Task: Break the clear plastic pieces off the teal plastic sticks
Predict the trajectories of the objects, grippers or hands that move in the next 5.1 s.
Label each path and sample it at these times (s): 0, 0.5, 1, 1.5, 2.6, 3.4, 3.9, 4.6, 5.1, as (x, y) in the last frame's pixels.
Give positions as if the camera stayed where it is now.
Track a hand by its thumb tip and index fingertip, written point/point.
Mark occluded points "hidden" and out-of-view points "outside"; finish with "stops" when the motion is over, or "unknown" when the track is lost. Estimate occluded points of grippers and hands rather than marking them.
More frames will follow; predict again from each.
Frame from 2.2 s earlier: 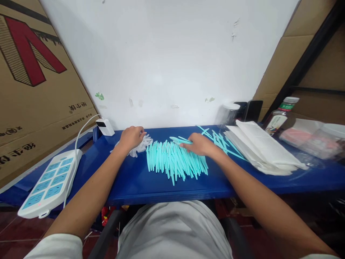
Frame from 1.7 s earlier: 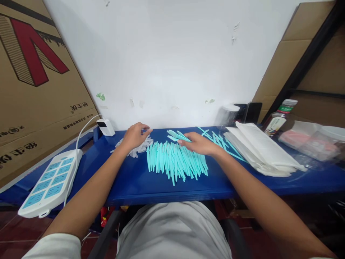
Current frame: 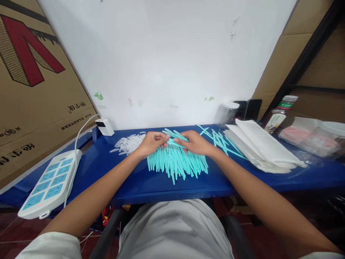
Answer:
bunch of teal plastic sticks: (176, 139) (175, 139) (181, 133) (182, 140) (177, 134) (183, 134) (181, 139) (178, 143) (178, 143)
left hand: (172, 138)/(168, 143) (169, 139)/(166, 142) (151, 126)/(147, 130) (148, 135)/(144, 138) (159, 133)/(157, 136) (147, 129)/(144, 133) (141, 133)/(137, 135) (169, 140)/(165, 144) (168, 140)/(164, 144)
right hand: (173, 140)/(184, 147) (173, 145)/(184, 149) (179, 137)/(190, 144) (180, 146)/(192, 147) (176, 137)/(187, 143) (183, 138)/(190, 142) (179, 143)/(186, 150) (175, 147)/(180, 154) (175, 149)/(180, 153)

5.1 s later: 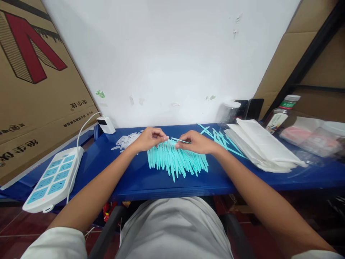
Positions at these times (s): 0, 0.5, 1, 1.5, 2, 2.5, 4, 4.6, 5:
bunch of teal plastic sticks: (178, 141) (184, 137) (182, 138) (177, 140) (180, 136) hidden hidden hidden hidden
left hand: (169, 139)/(165, 142) (150, 130)/(146, 133) (145, 132)/(142, 134) (173, 143)/(173, 141) (160, 131)/(158, 134) (156, 131)/(153, 135) (142, 132)/(138, 132) (156, 133)/(154, 133) (156, 133)/(154, 134)
right hand: (175, 147)/(180, 151) (181, 142)/(183, 140) (181, 143)/(184, 140) (177, 141)/(178, 141) (183, 138)/(187, 141) (185, 143)/(191, 146) (202, 130)/(204, 131) (202, 129)/(215, 129) (198, 130)/(211, 128)

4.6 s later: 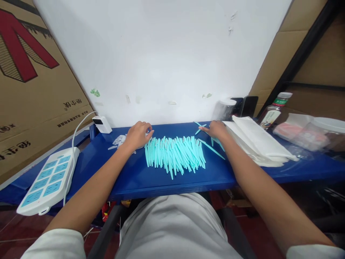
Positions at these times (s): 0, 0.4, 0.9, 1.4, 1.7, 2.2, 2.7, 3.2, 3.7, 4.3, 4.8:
bunch of teal plastic sticks: hidden hidden hidden (206, 125) (210, 121) (205, 123) (212, 129) (216, 131) (210, 132) (212, 122) (199, 129)
left hand: (153, 131)/(151, 132) (153, 132)/(152, 133) (154, 132)/(152, 133) (155, 132)/(153, 134) (157, 133)/(155, 134) (158, 133)/(155, 135) (158, 133)/(156, 135) (158, 134)/(156, 136) stops
right hand: (199, 127)/(211, 127) (195, 128)/(207, 126) (203, 132)/(205, 132) (206, 127)/(209, 125) (206, 118)/(209, 118) (202, 121)/(204, 122) (205, 128)/(209, 129) (213, 132)/(220, 127) (211, 139)/(218, 139) (209, 125)/(211, 127) (201, 132)/(205, 129)

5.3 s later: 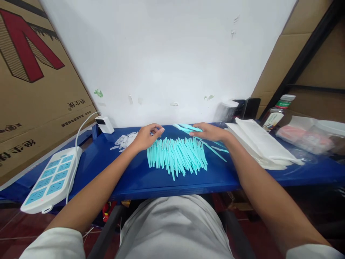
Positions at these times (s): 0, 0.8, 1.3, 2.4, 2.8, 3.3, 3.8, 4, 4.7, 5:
bunch of teal plastic sticks: (189, 129) (183, 133) (183, 135) (185, 141) (182, 135) (184, 139) (184, 135) (184, 134) (187, 128) (183, 125)
left hand: (164, 131)/(163, 131) (168, 131)/(170, 129) (169, 132)/(169, 135) (167, 133)/(163, 135) (163, 128)/(158, 130) (172, 138)/(168, 139) (164, 132)/(162, 133) (153, 128)/(153, 128) (154, 131)/(151, 133) (185, 148)/(182, 151)
right hand: (189, 134)/(190, 132) (180, 133)/(184, 139) (180, 137)/(187, 144) (182, 148)/(186, 149) (182, 142)/(190, 147) (180, 140)/(184, 143) (181, 143)/(190, 144) (183, 141)/(191, 144) (183, 131)/(189, 136) (181, 127)/(186, 133)

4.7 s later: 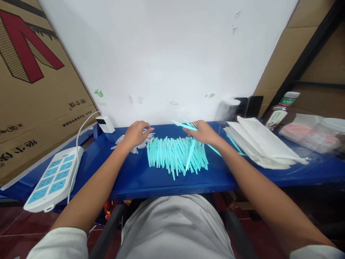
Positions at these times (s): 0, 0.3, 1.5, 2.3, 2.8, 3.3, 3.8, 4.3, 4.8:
bunch of teal plastic sticks: (188, 127) (184, 124) (175, 137) (178, 138) (175, 138) (175, 138) (177, 142) stops
left hand: (154, 130)/(152, 133) (185, 148)/(183, 150) (174, 133)/(171, 137) (154, 129)/(152, 131) (168, 133)/(161, 142) (169, 134)/(163, 142) (171, 133)/(169, 134) (173, 135)/(171, 139) (169, 131)/(167, 136)
right hand: (183, 130)/(190, 135) (181, 127)/(187, 133) (173, 141)/(184, 144) (177, 143)/(186, 149) (176, 142)/(183, 147) (176, 139)/(178, 147) (175, 144)/(181, 151) (174, 146)/(180, 154) (174, 147)/(181, 155)

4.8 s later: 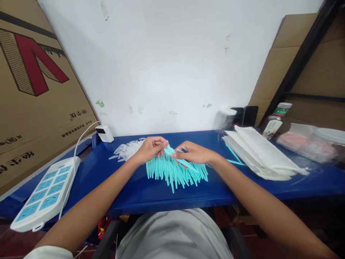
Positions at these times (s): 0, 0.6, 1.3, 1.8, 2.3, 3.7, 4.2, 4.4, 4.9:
bunch of teal plastic sticks: (175, 154) (184, 149) (189, 144) (182, 144) (174, 145) (174, 155) stops
small clear plastic cap: hidden hidden hidden hidden (165, 141) (167, 146) (158, 143) (166, 148) (166, 150)
left hand: (168, 141)/(166, 145) (144, 134)/(142, 137) (142, 139)/(139, 138) (182, 154)/(183, 151) (168, 140)/(166, 141) (171, 146)/(169, 145) (164, 140)/(163, 141) (168, 146)/(168, 145) (169, 146)/(168, 147)
right hand: (173, 158)/(180, 165) (181, 152)/(192, 153) (183, 145)/(190, 150) (178, 158)/(173, 147) (176, 148)/(180, 153) (174, 161)/(184, 166) (178, 159)/(188, 164) stops

